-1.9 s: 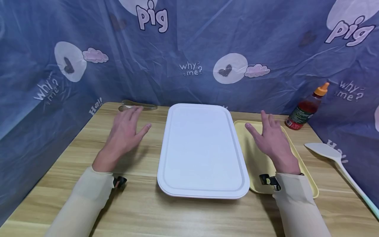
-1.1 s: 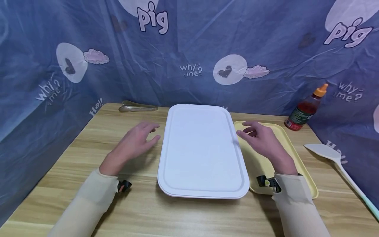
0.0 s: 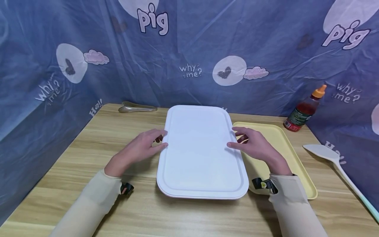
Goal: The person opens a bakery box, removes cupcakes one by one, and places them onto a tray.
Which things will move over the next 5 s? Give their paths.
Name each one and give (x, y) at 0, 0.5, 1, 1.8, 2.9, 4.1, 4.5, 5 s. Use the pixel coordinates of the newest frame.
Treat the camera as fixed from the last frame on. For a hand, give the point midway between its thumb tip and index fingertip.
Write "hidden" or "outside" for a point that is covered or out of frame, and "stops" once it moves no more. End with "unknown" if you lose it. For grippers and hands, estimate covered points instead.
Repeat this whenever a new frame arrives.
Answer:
white plastic box lid: (201, 148) (199, 148) (196, 147) (174, 144) (120, 147) (113, 154) stops
left hand: (169, 140) (169, 140) (165, 139) (142, 135) (92, 141) (91, 153) stops
right hand: (235, 137) (233, 138) (230, 136) (213, 133) (151, 134) (145, 145) (144, 149) (141, 154)

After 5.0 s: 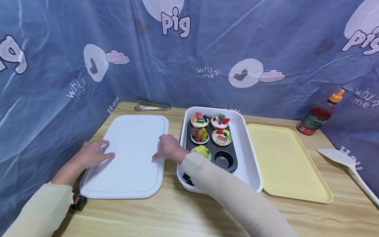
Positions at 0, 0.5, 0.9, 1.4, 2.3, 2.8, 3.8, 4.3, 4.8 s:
left hand: (109, 149) (110, 148) (112, 146) (123, 137) (189, 134) stops
right hand: (158, 151) (159, 153) (157, 145) (170, 130) (202, 114) (203, 115) (202, 119) stops

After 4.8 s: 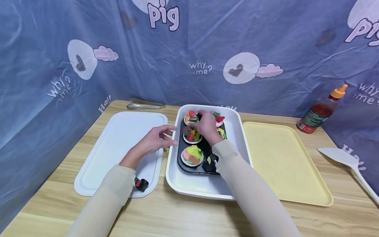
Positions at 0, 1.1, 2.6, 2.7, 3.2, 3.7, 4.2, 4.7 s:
cream cupcake with strawberry and green-striped topping: (192, 118) (192, 118) (191, 118) (191, 118) (191, 118) (194, 116) (196, 115) (205, 112)
right hand: (196, 118) (194, 117) (195, 119) (195, 119) (196, 117) (198, 111) (201, 109) (213, 106)

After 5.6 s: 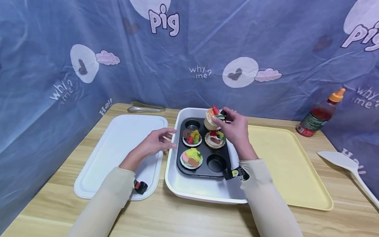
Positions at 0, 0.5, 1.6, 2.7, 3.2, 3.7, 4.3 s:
cream cupcake with strawberry and green-striped topping: (214, 117) (219, 113) (267, 112) (262, 128) (259, 130) stops
right hand: (223, 113) (230, 108) (281, 107) (272, 124) (269, 126) stops

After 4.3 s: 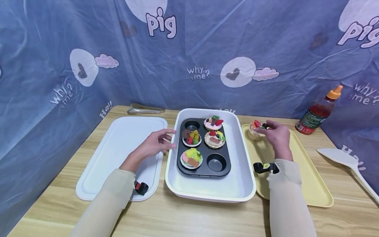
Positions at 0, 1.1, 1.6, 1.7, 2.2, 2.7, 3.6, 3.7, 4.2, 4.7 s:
right hand: (267, 125) (241, 101) (222, 108) (219, 111) (218, 116) (215, 120) stops

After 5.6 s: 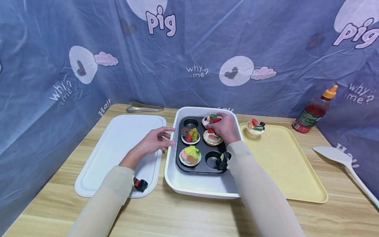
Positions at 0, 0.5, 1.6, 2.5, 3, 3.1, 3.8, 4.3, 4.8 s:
pink-frosted cupcake with berries: (211, 121) (211, 121) (211, 121) (211, 117) (212, 116) (214, 115) (217, 118) (220, 118) (228, 113)
right hand: (214, 121) (215, 120) (214, 120) (215, 114) (216, 112) (217, 112) (222, 115) (225, 116) (234, 109)

